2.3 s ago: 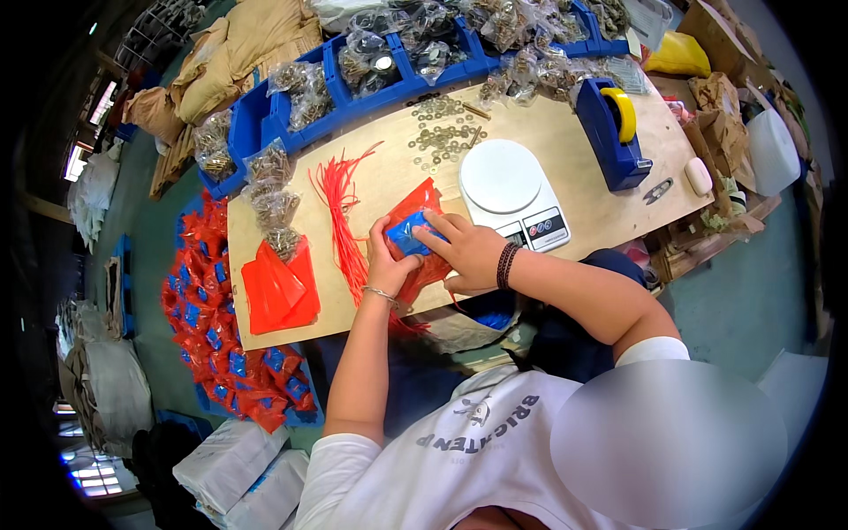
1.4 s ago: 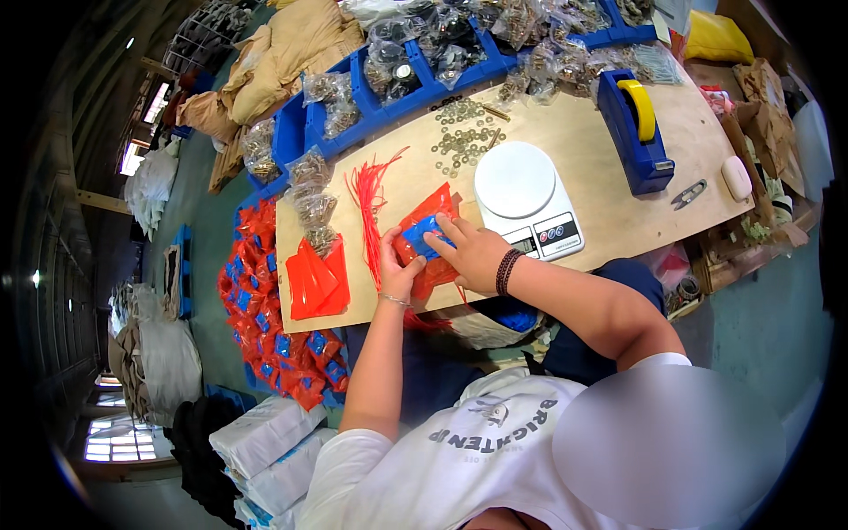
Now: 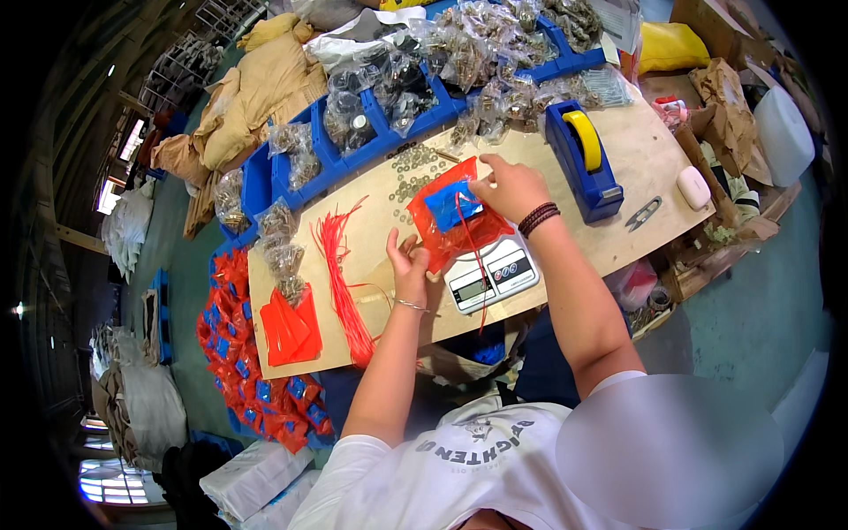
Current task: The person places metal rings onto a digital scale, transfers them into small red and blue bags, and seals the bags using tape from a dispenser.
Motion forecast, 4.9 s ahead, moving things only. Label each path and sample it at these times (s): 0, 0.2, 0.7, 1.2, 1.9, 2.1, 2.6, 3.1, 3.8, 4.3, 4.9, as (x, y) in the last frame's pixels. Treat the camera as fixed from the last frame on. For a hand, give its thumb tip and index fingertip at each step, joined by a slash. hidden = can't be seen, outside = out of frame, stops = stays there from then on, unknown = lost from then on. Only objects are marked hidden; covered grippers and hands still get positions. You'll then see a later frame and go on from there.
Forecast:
filled red bag with blue label: (457, 212) (460, 212) (463, 214) (434, 235) (432, 243) (442, 236) (439, 310) (158, 346) hidden hidden hidden
left hand: (424, 247)/(394, 229) (409, 255)/(407, 246) (414, 254)/(417, 246) (423, 257)/(428, 241) (441, 273)/(429, 237) (454, 268)/(438, 232) (439, 342)/(419, 305) (169, 357)/(177, 347) (313, 323)/(312, 321) (312, 323)/(290, 317) (294, 321)/(292, 324)
right hand: (472, 187)/(486, 160) (475, 180)/(484, 163) (485, 177)/(493, 166) (444, 213)/(455, 207) (422, 223)/(427, 217) (434, 217)/(441, 217) (441, 276)/(440, 277) (432, 262)/(422, 261) (435, 295)/(419, 284) (436, 304)/(420, 291) (433, 310)/(419, 295)

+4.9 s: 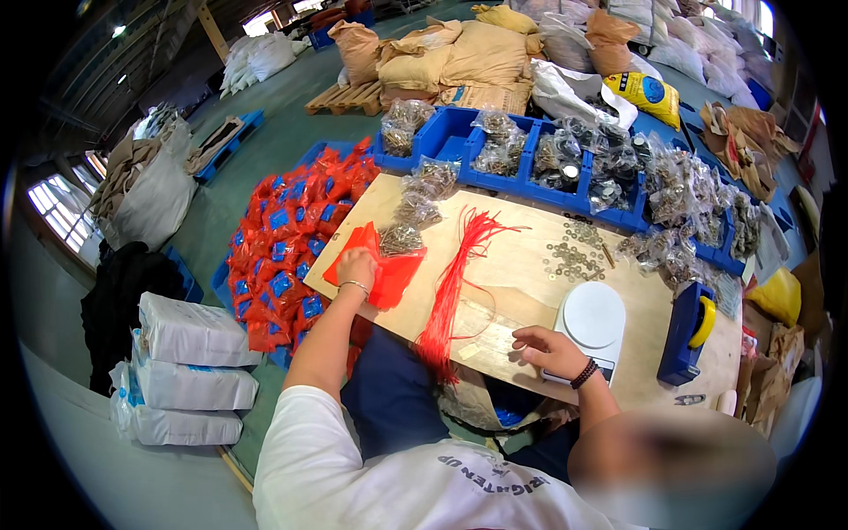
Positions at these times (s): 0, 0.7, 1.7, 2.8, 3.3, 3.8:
plain red plastic bag: (372, 266) (477, 311) (491, 319) (516, 302) (521, 300) (520, 275)
large clear packet of screws: (416, 209) (416, 209) (422, 194) (596, 303) (596, 303) (603, 309)
left hand: (371, 263)/(367, 262) (478, 330)/(476, 332) (409, 207)/(406, 210) (510, 328)/(516, 308) (498, 308)/(499, 303) (512, 295)/(514, 294)
right hand: (522, 356)/(516, 336) (483, 372)/(493, 353) (469, 368)/(479, 354) (479, 356)/(494, 342) (490, 360)/(503, 325) (623, 315)/(639, 290)

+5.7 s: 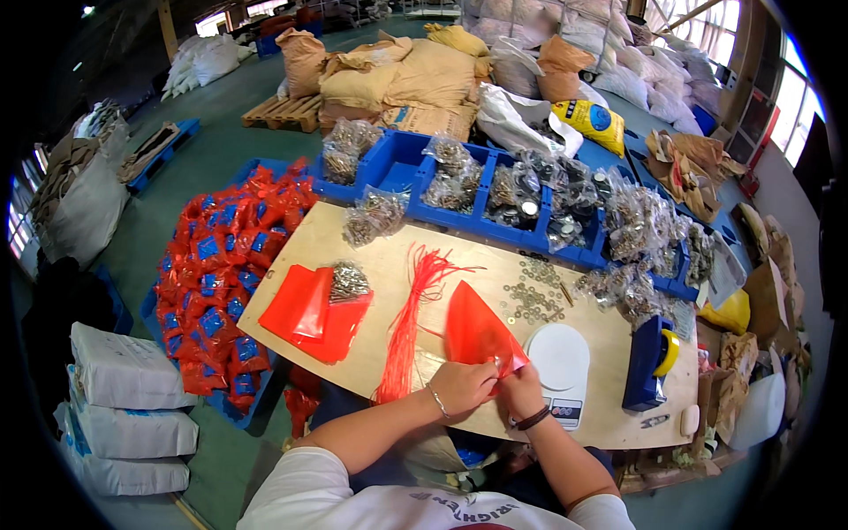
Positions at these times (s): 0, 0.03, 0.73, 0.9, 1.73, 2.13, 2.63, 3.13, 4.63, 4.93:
plain red plastic bag: (480, 334) (476, 335) (463, 338) (465, 340) (463, 337) (469, 339) (472, 343) (472, 344) (463, 344) (460, 334)
clear packet of brass fasteners: hidden hidden hidden hidden (526, 211) (561, 338) (561, 361) (559, 362) hidden hidden
left hand: (493, 379)/(487, 377) (494, 378)/(489, 376) (493, 356)/(491, 356) (499, 357)/(497, 358) (505, 351)/(510, 349) (496, 360)/(493, 362) (490, 366)/(487, 364) (490, 366)/(489, 363) (494, 375)/(491, 374) (481, 337)/(477, 336)
right hand: (495, 375)/(494, 359) (490, 381)/(488, 367) (521, 307)/(519, 293) (520, 250)/(520, 232) (551, 212)/(549, 207) (601, 329)/(593, 322) (605, 350)/(605, 343) (580, 357)/(591, 343) (487, 345)/(473, 334) (483, 343)/(481, 330)

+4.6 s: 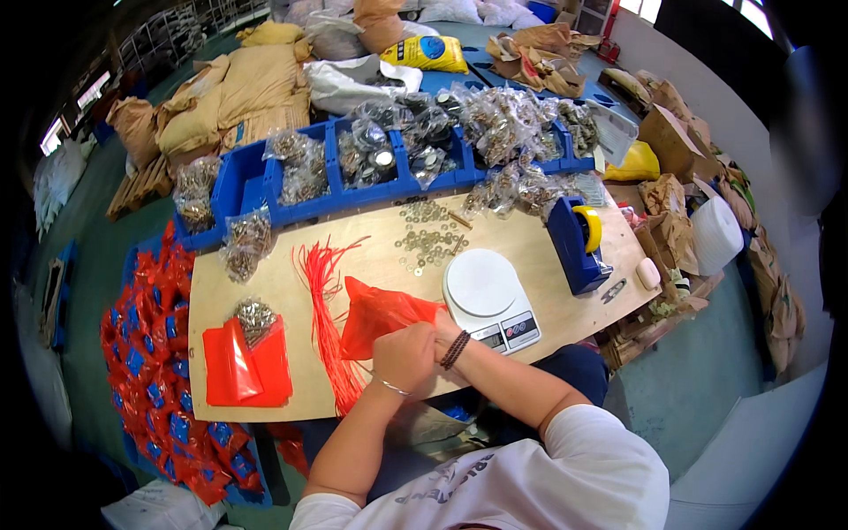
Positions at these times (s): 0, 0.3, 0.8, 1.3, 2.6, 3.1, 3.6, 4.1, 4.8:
narrow clear packet of metal parts: hidden hidden hidden hidden hidden hidden hidden (556, 162) (489, 276)
left hand: (430, 333)/(427, 333) (398, 304)/(394, 305) (415, 309)/(411, 311) (415, 309)/(411, 309) (422, 328)/(419, 329) (427, 325)/(422, 326) (426, 331)/(423, 331) (437, 325)/(431, 326) (421, 344)/(416, 344)
right hand: (412, 306)/(392, 304) (405, 307)/(397, 296) (494, 227)/(491, 214) (510, 243)/(507, 241) (558, 161)/(555, 158) (572, 156)/(560, 143) (560, 156)/(556, 150) (568, 165)/(568, 159) (556, 250)/(553, 242)

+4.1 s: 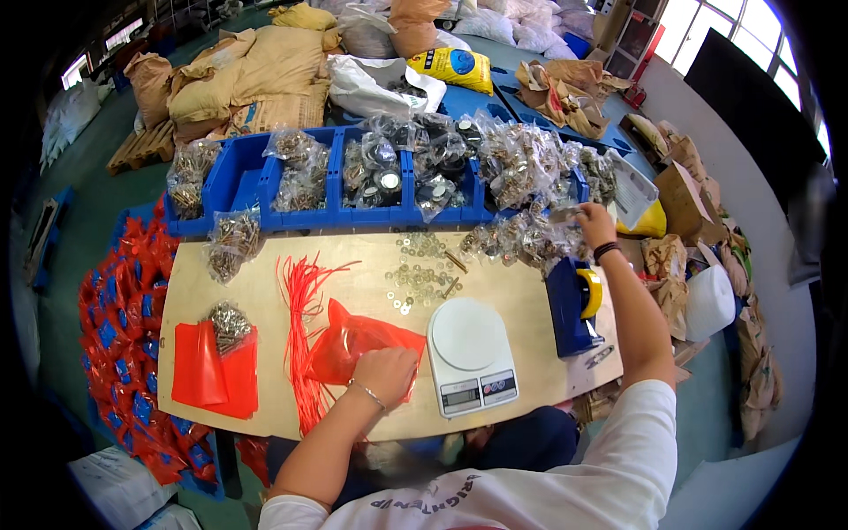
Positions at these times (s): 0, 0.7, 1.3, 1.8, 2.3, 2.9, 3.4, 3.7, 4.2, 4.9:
plain red plastic bag: (364, 344) (361, 351) (364, 357) (359, 353) (345, 337) (352, 342) (350, 341) (346, 337) (350, 336) (355, 342)
narrow clear packet of metal parts: (566, 215) (473, 328) (473, 328) (473, 328) (473, 328) (466, 333) (432, 364) (401, 370) hidden hidden
small clear packet of metal parts: hidden (534, 329) (513, 322) (434, 389) hidden hidden hidden hidden hidden hidden
left hand: (411, 366)/(405, 365) (393, 385)/(387, 382) (389, 381)/(384, 374) (396, 374)/(391, 373) (394, 361)/(387, 361) (393, 357)/(387, 354) (394, 357)/(388, 355) (392, 356)/(387, 353) (391, 365)/(387, 364) (397, 359)/(393, 357)
right hand: (576, 217)/(577, 209) (548, 304)/(545, 296) (516, 335)/(521, 320) (446, 391)/(446, 390) (375, 368)/(363, 356) (470, 334)/(460, 310) (435, 368)/(442, 359) (396, 355)/(389, 351) (379, 386)/(368, 372) (436, 331)/(427, 326)

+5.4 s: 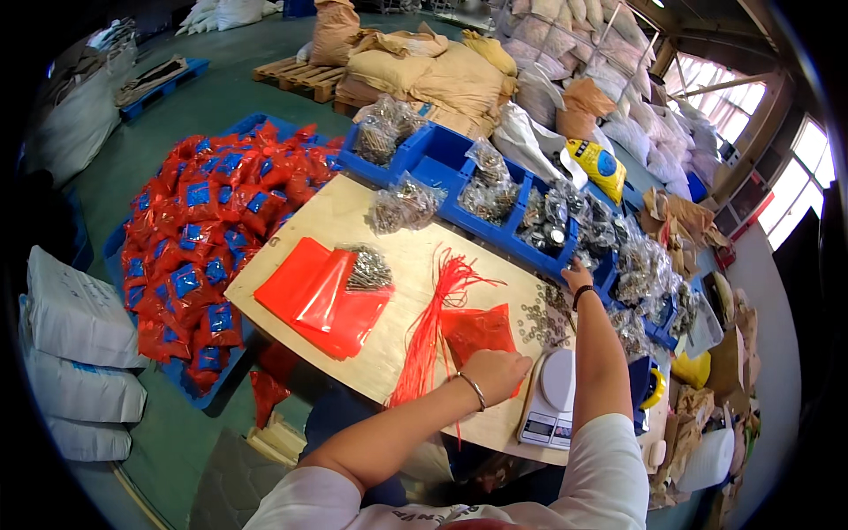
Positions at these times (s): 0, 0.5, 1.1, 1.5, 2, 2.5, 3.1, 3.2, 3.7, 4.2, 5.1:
plain red plastic bag: (480, 339) (479, 336) (483, 341) (492, 343) (492, 343) (494, 345) (488, 337) (491, 338) (484, 336) (522, 361) (498, 384)
clear packet of black discs: (583, 258) (584, 263) (554, 369) (560, 367) (560, 367) (551, 375) (508, 384) (510, 380) (515, 371) (522, 359) hidden
left hand: (522, 375)/(517, 371) (525, 369)/(518, 366) (510, 374)/(505, 372) (504, 379)/(501, 372) (503, 385)/(497, 371) (494, 379)/(496, 372) (497, 378)/(493, 374) (500, 377)/(496, 373) (512, 374)/(508, 371) (496, 349)/(493, 345) (493, 331)/(495, 338)
right hand: (561, 271)/(574, 258) (578, 279)/(583, 269) (547, 381)/(554, 367) (599, 371)/(606, 361) (598, 369)/(603, 360) (555, 370)/(561, 371) (515, 375)/(515, 382) (515, 371)/(515, 378) (500, 361)/(498, 354) (504, 385)/(513, 370) (509, 410)/(516, 398)

